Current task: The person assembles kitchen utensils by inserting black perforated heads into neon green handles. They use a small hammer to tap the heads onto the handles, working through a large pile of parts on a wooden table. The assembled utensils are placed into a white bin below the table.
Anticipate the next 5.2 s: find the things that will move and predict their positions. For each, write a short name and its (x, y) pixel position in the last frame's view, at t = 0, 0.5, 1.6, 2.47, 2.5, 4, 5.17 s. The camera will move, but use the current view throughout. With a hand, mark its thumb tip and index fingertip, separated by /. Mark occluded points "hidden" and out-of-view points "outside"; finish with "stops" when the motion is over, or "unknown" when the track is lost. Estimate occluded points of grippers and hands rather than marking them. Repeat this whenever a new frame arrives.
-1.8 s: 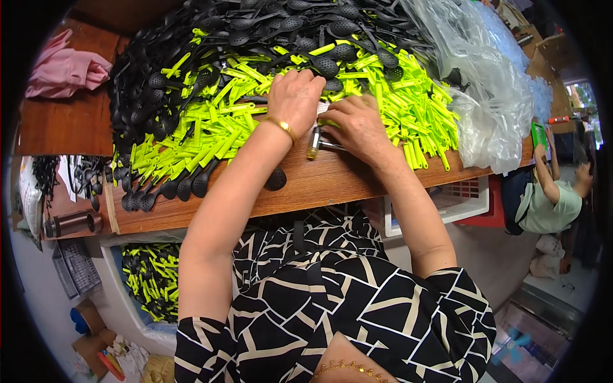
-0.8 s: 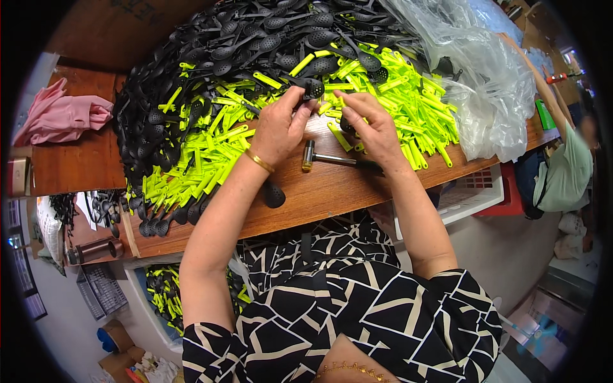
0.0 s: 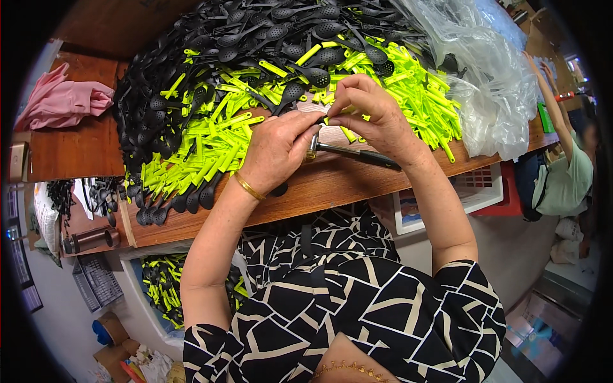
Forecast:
black perforated spoon head: (316, 121) (303, 152) (296, 239) hidden hidden (195, 197) (195, 197)
neon green handle: (329, 112) (314, 148) (292, 201) hidden hidden (193, 152) (193, 152)
black perforated spoon head: hidden hidden hidden hidden hidden (304, 174) (312, 239)
neon green handle: hidden hidden hidden hidden hidden (325, 164) (299, 200)
left hand: (312, 132)/(319, 114) (312, 158)/(310, 145) (295, 225)/(298, 220) (222, 172)/(202, 152) (234, 166)/(218, 143) (311, 172)/(314, 158) (304, 222)/(309, 216)
right hand: (334, 119)/(333, 108) (322, 150)/(320, 142) (288, 220)/(282, 201) (385, 141)/(395, 138) (380, 141)/(391, 139) (339, 160)/(329, 156) (297, 218)/(292, 205)

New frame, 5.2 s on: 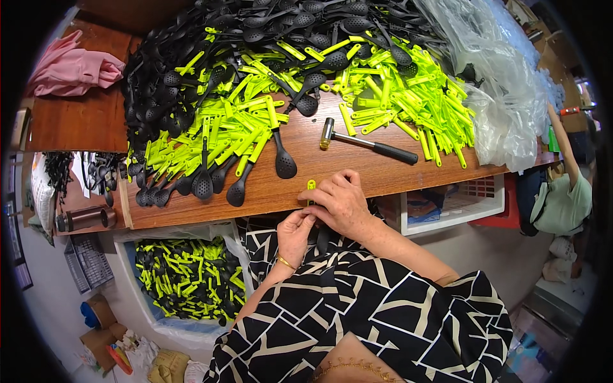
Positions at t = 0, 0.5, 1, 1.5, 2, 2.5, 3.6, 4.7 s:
black perforated spoon head: (307, 87) (307, 87) (305, 83) (275, 125) (303, 189) (302, 175) (275, 244) hidden
neon green handle: (347, 120) (343, 113) (353, 98) (345, 118) (339, 147) (328, 147) (267, 203) hidden
left hand: (313, 214)/(318, 209) (222, 156)/(202, 136) (303, 94)/(301, 85) (295, 124)/(293, 119) (304, 209)/(308, 169) (308, 182)/(311, 160) (276, 222)/(282, 217) (208, 155)/(182, 138)
right hand: (309, 209)/(305, 195) (350, 123)/(356, 117) (360, 110)/(351, 97) (341, 117)/(343, 112) (334, 148)/(335, 140) (327, 149)/(331, 137) (281, 203)/(276, 180) (304, 96)/(305, 86)

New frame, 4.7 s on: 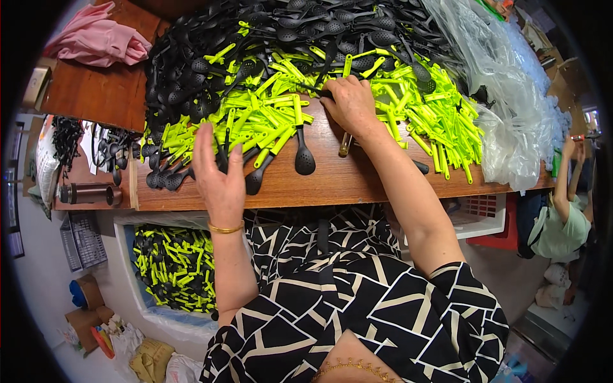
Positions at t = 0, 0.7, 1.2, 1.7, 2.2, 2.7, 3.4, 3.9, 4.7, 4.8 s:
black perforated spoon head: (320, 93) (314, 164) (305, 154) (309, 174) (307, 162) (306, 163) (305, 164) (306, 180) (298, 186) (298, 190)
neon green handle: hidden hidden hidden (351, 129) (326, 143) stops
neon green handle: hidden hidden hidden hidden hidden hidden (338, 152) (319, 171) (313, 173) (313, 179)
left hand: (229, 145)/(207, 124) (306, 149)/(301, 139) (304, 148)/(306, 138) (312, 168)/(314, 162) (309, 166)/(311, 159) (308, 168)/(309, 160) (307, 170)/(308, 157) (310, 180)/(311, 167) (301, 189)/(302, 177) (300, 192)/(302, 178)
right hand: (326, 100)/(327, 91) (348, 82)/(335, 72) (343, 110)/(336, 97) (358, 130)/(357, 123) (351, 87)/(343, 79) (317, 91)/(322, 84) (331, 145)/(322, 137) (331, 168)/(324, 163) (324, 174)/(314, 167) (325, 178)/(312, 170)

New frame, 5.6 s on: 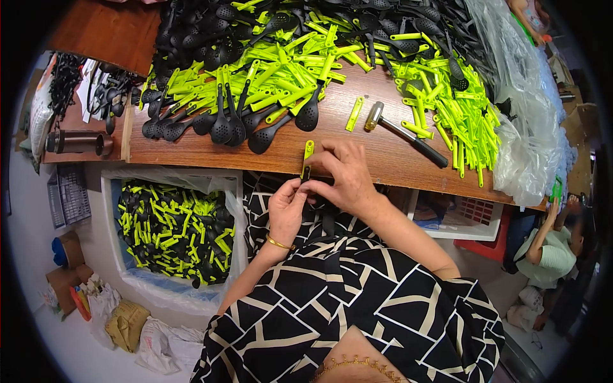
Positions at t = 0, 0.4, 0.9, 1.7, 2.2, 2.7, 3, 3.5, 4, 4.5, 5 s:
black perforated spoon head: hidden hidden hidden (382, 68) (385, 47) (336, 150) (332, 150) (329, 160) (333, 161) (330, 154) (323, 162)
neon green handle: hidden hidden hidden (418, 118) (418, 130) (366, 150) (347, 160) (344, 159) (351, 162) (344, 164) (338, 156)
left hand: (305, 186)/(311, 182) (302, 183)/(305, 176) (247, 110)/(232, 88) (374, 68)/(383, 63) (393, 34)/(396, 29) (339, 156)/(348, 147) (329, 159)/(336, 150) (326, 165)/(334, 154) (328, 163)/(337, 154) (323, 161)/(331, 154) (324, 168)/(329, 158)
right hand: (308, 183)/(312, 164) (307, 180)/(314, 165) (343, 76)/(343, 68) (419, 123)/(423, 116) (433, 119)/(433, 107) (380, 151)/(376, 142) (361, 161)/(357, 151) (357, 160)/(350, 146) (365, 166)/(359, 155) (360, 165)/(358, 154) (351, 158)/(344, 148)

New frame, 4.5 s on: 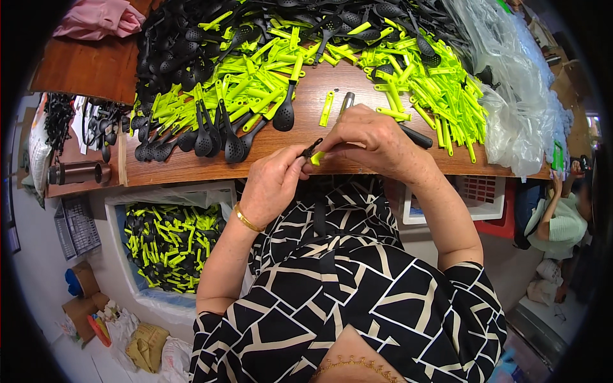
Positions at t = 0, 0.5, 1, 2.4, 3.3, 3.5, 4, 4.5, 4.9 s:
black perforated spoon head: (308, 151) (303, 161) (296, 187) (242, 115) stops
neon green handle: (317, 158) (313, 151) (296, 161) hidden hidden hidden hidden hidden hidden
black perforated spoon head: hidden hidden hidden (387, 72) (328, 84) (319, 99) (309, 116) (313, 129) (302, 177)
neon green handle: hidden hidden hidden hidden hidden hidden (345, 100) (347, 112) (315, 168)
left hand: (300, 159)/(307, 151) (302, 166)/(308, 155) (299, 185)/(305, 184) (385, 76)/(378, 70) (330, 89)/(332, 77) (319, 106)/(323, 94) (315, 122)/(319, 108) (315, 134)/(321, 118) (295, 183)/(306, 174)
right hand: (334, 157)/(329, 147) (326, 152)/(317, 143) (304, 176)/(298, 168) (430, 75)/(428, 66) (399, 72)/(402, 67) (390, 70)/(394, 66) (356, 104)/(344, 91) (355, 114)/(351, 104) (327, 163)/(319, 157)

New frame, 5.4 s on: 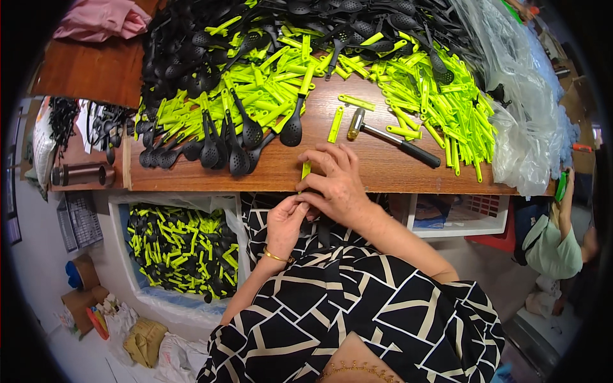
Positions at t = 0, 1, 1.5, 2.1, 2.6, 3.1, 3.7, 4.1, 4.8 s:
small hammer: (393, 141) (393, 141) (393, 141) (393, 141) (393, 141) (394, 139) (352, 175) (334, 178) (401, 152)
black perforated spoon head: (308, 206) (315, 196) (313, 195) (315, 198) (319, 195) (287, 234) (294, 221) (295, 220) hidden
neon green handle: (306, 174) (319, 147) (317, 141) (323, 156) (328, 151) (291, 187) (295, 170) (296, 166) hidden
neon green handle cover: (356, 101) (358, 89) (346, 149) (333, 147) (332, 145) (292, 187) (293, 173) (294, 169) hidden
left hand: (306, 201)/(313, 198) (320, 174)/(324, 163) (319, 170)/(323, 157) (325, 176)/(328, 159) (325, 173)/(328, 168) (293, 205)/(298, 201) (300, 197)/(309, 199) (299, 194)/(308, 194) (192, 226)/(181, 218)
right hand: (304, 200)/(306, 188) (357, 99)/(348, 68) (341, 152)/(337, 141) (331, 156)/(326, 124) (325, 162)/(328, 123) (401, 158)/(408, 143) (377, 180)/(362, 167) (355, 177)/(343, 170) (342, 131)/(335, 125)

